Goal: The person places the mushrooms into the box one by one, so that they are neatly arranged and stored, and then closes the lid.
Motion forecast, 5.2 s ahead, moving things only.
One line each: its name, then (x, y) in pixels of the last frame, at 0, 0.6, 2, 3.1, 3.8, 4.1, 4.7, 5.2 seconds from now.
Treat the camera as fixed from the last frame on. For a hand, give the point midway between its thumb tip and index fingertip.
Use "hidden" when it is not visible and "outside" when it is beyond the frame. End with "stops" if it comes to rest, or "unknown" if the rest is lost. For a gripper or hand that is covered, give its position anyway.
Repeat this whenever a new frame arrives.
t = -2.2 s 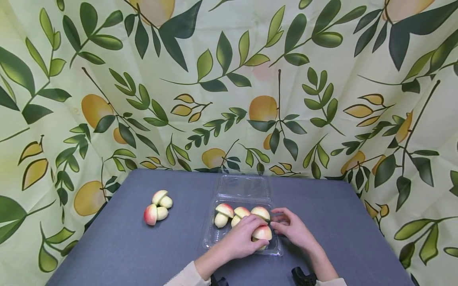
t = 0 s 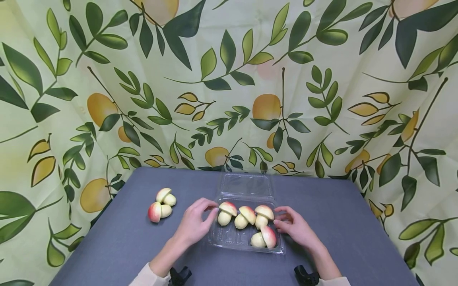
red-capped toy mushroom: (159, 211) (159, 211) (159, 210) (174, 215) (190, 211) (196, 208) (213, 211) (229, 218)
left hand: (218, 211) (190, 204) (158, 208) (176, 210) (192, 206) (199, 203) (217, 207) (236, 216)

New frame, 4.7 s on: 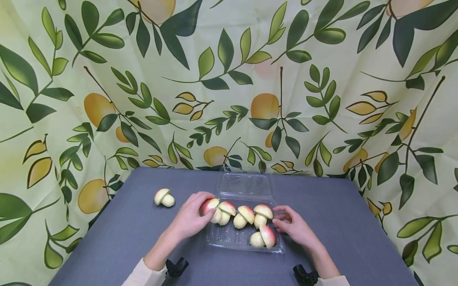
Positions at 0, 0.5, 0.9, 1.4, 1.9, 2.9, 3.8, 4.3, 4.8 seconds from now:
red-capped toy mushroom: (212, 211) (227, 218) (237, 226) (245, 233) stops
left hand: (216, 207) (235, 216) (244, 224) (252, 230) (253, 232) (236, 225) (210, 211) (191, 199) (176, 191)

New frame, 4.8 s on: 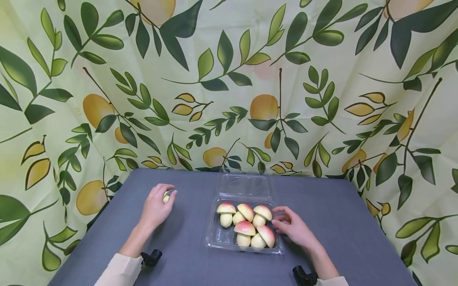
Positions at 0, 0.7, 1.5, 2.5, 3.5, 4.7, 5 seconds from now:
red-capped toy mushroom: (165, 198) (164, 199) (164, 199) (172, 201) (185, 202) (211, 211) (218, 218)
left hand: (175, 192) (164, 192) (161, 195) (172, 196) (188, 197) (215, 207) (223, 215)

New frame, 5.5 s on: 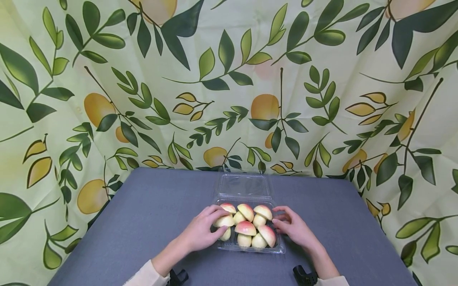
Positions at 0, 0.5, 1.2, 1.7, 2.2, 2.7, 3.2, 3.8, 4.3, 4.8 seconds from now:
left hand: (230, 224) (232, 231) (225, 218) (219, 199) (218, 186) (217, 187) (218, 188) (219, 182) (218, 176) (215, 173)
right hand: (275, 217) (275, 217) (280, 213) (285, 202) (281, 191) (278, 190) (276, 193) (278, 187) (280, 179) (284, 176)

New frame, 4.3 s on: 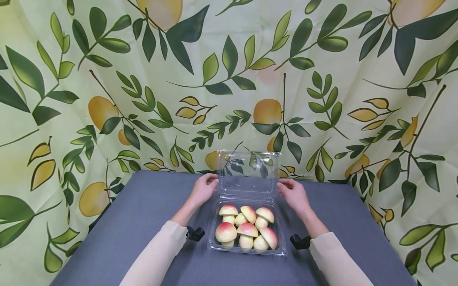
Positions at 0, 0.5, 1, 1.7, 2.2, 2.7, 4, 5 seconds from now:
left hand: (220, 180) (217, 177) (215, 182) (214, 197) (215, 208) (216, 217) (215, 222) (218, 228)
right hand: (282, 183) (286, 180) (290, 186) (288, 202) (286, 213) (284, 222) (282, 221) (282, 234)

